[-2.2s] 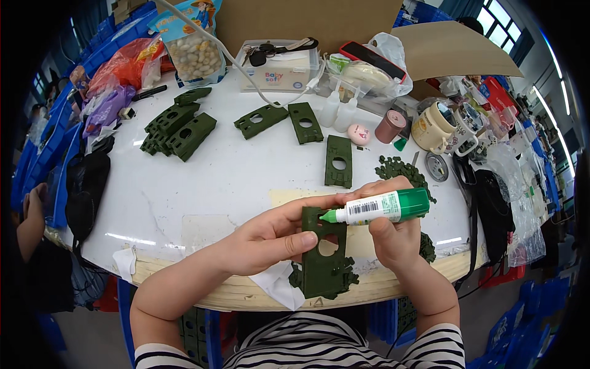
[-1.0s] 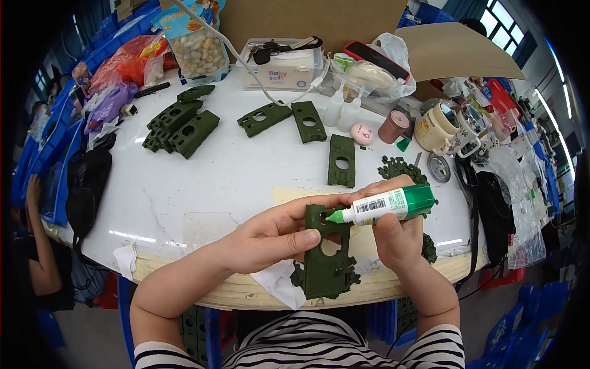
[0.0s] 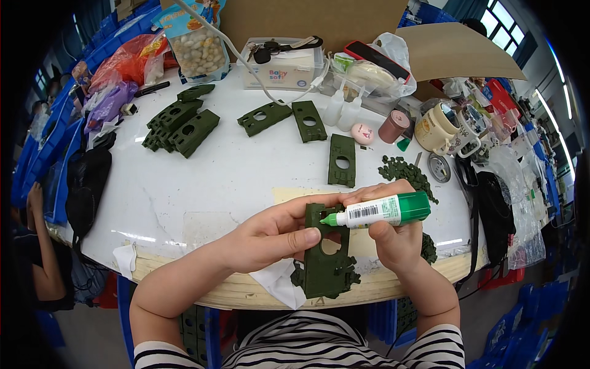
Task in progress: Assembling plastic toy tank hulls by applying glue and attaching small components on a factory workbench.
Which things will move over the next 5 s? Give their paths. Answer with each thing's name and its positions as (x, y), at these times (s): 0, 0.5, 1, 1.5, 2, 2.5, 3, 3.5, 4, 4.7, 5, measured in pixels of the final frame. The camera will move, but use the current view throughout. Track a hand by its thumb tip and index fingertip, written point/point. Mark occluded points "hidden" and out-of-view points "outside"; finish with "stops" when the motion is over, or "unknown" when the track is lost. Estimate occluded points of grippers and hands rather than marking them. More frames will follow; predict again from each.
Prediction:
green and white glue bottle: (381, 211) (400, 196) (399, 198) (399, 197) (402, 196) (401, 198) (401, 198) (401, 202) (398, 203) (413, 179) (412, 178)
green plastic tank hull: (326, 251) (324, 250) (324, 250) (323, 249) (323, 249) (323, 250) (323, 250) (322, 248) (321, 248) (303, 224) (248, 165)
right hand: (365, 230)/(366, 196) (407, 204)/(389, 183) (396, 206)/(388, 185) (401, 209)/(388, 186) (402, 205)/(390, 184) (404, 210)/(388, 186) (403, 207)/(390, 184) (400, 211)/(389, 188) (394, 217)/(387, 190) (434, 177)/(405, 165) (435, 171)/(408, 163)

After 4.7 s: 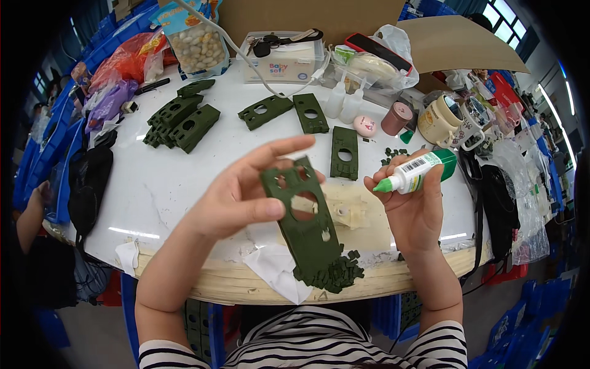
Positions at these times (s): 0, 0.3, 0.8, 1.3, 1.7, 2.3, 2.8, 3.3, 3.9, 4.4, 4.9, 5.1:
green and white glue bottle: (418, 172) (417, 170) (414, 168) (402, 165) (416, 165) (411, 180) (409, 183) (410, 182) (410, 183) (414, 179) (418, 181) (391, 208)
green plastic tank hull: (305, 217) (249, 159) (256, 180) stops
green plastic tank hull: (265, 112) (265, 112) (265, 112) (247, 118) (269, 142) (341, 199) (340, 198) (340, 198) (339, 198) (339, 196) (328, 219) (335, 252)
left hand: (283, 206)/(305, 143) (233, 176)/(240, 135) (255, 142)/(243, 111) (241, 139)/(230, 111) (249, 169)/(252, 127) (294, 223)/(312, 174) (294, 223)/(312, 173) (295, 223)/(313, 173) (294, 224)/(312, 172) (297, 226)/(311, 167) (299, 199)/(314, 152) (317, 237)/(342, 190)
right hand: (439, 169)/(410, 157) (439, 164)/(413, 155) (437, 165)/(410, 155) (422, 156)/(392, 160) (438, 163)/(407, 150) (402, 187)/(403, 165) (390, 189)/(398, 167) (397, 187)/(402, 165) (399, 191)/(400, 167) (413, 183)/(403, 164) (436, 188)/(402, 169) (379, 236)/(373, 186)

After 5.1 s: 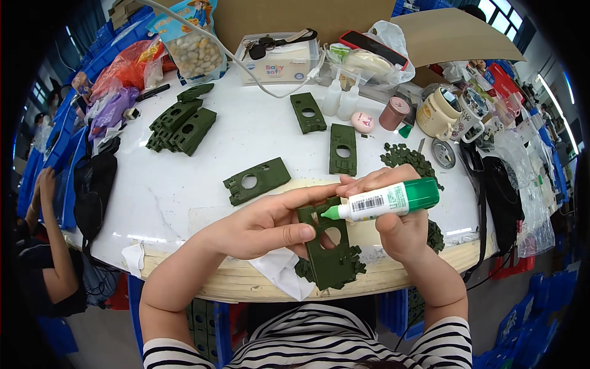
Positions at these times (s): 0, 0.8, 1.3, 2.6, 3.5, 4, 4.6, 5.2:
green and white glue bottle: (385, 201) (373, 210) (372, 210) (425, 171) (416, 189) (392, 195) (372, 201) (370, 201)
green plastic tank hull: (328, 244) (326, 248) (326, 249) (318, 216) (329, 217) (328, 229) (329, 241) (330, 240)
left hand: (315, 232)/(338, 186) (314, 232)/(339, 190) (315, 232)/(339, 192) (298, 191)/(329, 159) (306, 185)/(332, 165) (317, 236)/(333, 175) (318, 247)/(338, 185) (317, 247)/(336, 187)
right hand: (375, 228)/(367, 180) (352, 243)/(354, 194) (354, 240)/(354, 193) (451, 177)/(412, 157) (439, 199)/(402, 170) (408, 206)/(381, 175) (360, 224)/(355, 186) (357, 222)/(351, 186)

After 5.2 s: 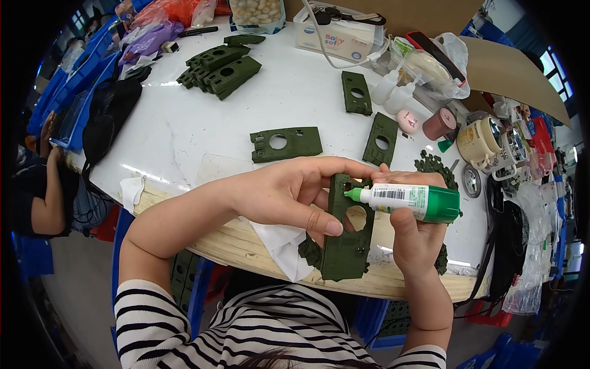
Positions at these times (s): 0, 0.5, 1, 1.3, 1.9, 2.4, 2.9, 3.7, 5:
green and white glue bottle: (407, 201) (407, 201) (434, 193) (429, 193) (430, 192) (429, 192) (431, 192) (429, 194) (465, 166)
green plastic tank hull: (348, 229) (348, 228) (345, 229) (344, 228) (344, 228) (345, 228) (344, 227) (345, 226) (267, 112)
left hand: (334, 232)/(370, 176) (333, 232)/(372, 176) (331, 235)/(374, 179) (333, 235)/(376, 177) (332, 235)/(375, 177) (333, 236)/(378, 176) (331, 236)/(373, 177) (330, 234)/(373, 176) (264, 96)/(257, 77)
right hand: (388, 218)/(391, 179) (395, 215)/(398, 179) (432, 197)/(426, 177) (430, 201)/(417, 175) (424, 200)/(420, 176) (424, 197)/(420, 174) (432, 201)/(419, 176) (424, 200)/(420, 179) (486, 167)/(461, 145)

